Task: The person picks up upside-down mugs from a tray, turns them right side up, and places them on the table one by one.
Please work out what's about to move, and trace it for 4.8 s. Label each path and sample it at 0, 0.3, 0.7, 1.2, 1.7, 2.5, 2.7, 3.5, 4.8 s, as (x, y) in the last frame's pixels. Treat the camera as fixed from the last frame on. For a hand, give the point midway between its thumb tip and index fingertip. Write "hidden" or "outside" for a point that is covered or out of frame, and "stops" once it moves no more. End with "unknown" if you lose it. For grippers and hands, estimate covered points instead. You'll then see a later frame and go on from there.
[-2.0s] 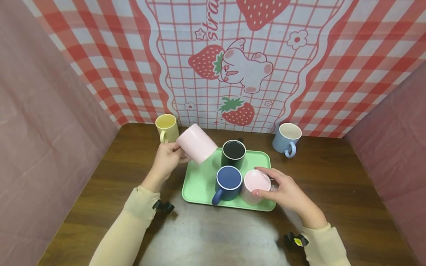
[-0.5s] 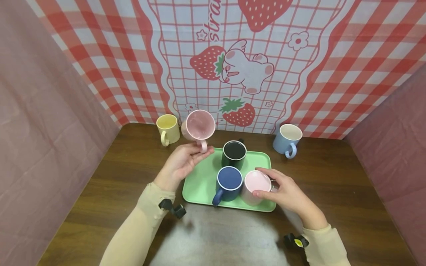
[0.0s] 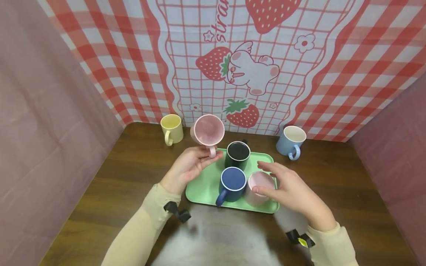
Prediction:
pink mug: (208, 132) (211, 134) (217, 136) (215, 136) (215, 134) (218, 133) (218, 132) (222, 131) (270, 118)
left hand: (217, 149) (222, 152) (225, 153) (225, 153) (226, 154) (230, 155) (231, 155) (232, 156) (225, 159)
right hand: (258, 176) (237, 160) (222, 157) (219, 158) (219, 156) (222, 153) (223, 152) (227, 149) (272, 130)

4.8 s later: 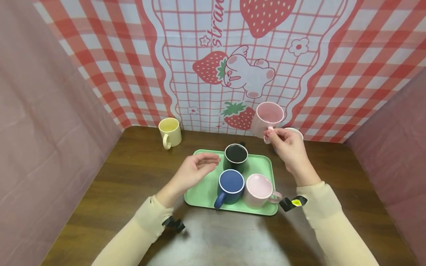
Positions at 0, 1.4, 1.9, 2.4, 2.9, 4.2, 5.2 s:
pink mug: (267, 120) (264, 137) stops
left hand: (222, 161) (236, 180) stops
right hand: (269, 132) (268, 147) (268, 148) (267, 148) (267, 148) (271, 161) (268, 189)

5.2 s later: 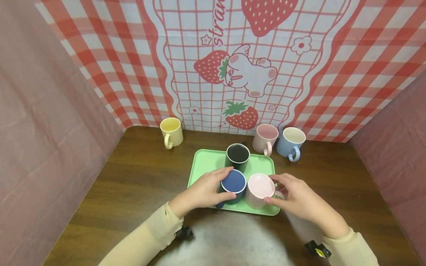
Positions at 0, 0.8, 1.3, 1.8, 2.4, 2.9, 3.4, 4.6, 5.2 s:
pink mug: (260, 191) (260, 191) (260, 191) (260, 191) (261, 191) (261, 191) (265, 194) (266, 161) (254, 153)
right hand: (270, 190) (275, 196) (278, 196) (279, 195) (279, 195) (281, 193) (281, 188) (290, 158) (279, 153)

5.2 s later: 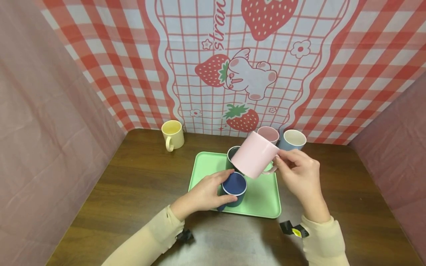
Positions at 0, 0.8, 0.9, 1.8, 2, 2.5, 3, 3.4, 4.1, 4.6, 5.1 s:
pink mug: (255, 155) (254, 152) (254, 153) (256, 147) (256, 146) (258, 145) (251, 146) (253, 145) (256, 147) (252, 145) (253, 145)
left hand: (239, 183) (239, 183) (239, 183) (239, 183) (239, 183) (240, 177) (252, 165) (257, 166) stops
right hand: (279, 155) (266, 161) (266, 161) (261, 165) (260, 165) (258, 166) (253, 166) stops

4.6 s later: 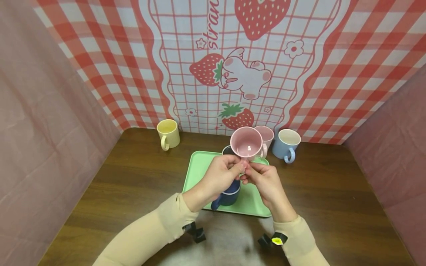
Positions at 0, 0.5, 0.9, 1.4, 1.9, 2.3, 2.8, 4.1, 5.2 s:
pink mug: (246, 144) (247, 144) (243, 143) (237, 139) (225, 132) (214, 127) (210, 129) (201, 133) (199, 134)
left hand: (251, 166) (251, 166) (247, 163) (242, 158) (231, 150) (222, 144) (216, 143) (206, 142) (205, 142)
right hand: (245, 167) (246, 167) (245, 167) (245, 168) (240, 177) (237, 183) stops

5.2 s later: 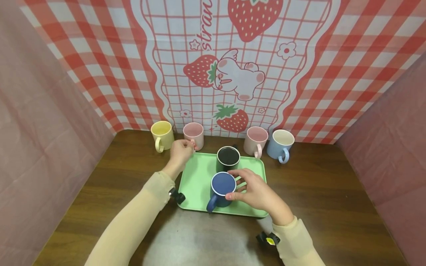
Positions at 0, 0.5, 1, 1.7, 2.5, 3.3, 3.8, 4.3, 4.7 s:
left hand: (199, 144) (199, 142) (200, 143) (200, 143) (202, 162) (215, 190) (216, 204) (213, 202) (214, 200)

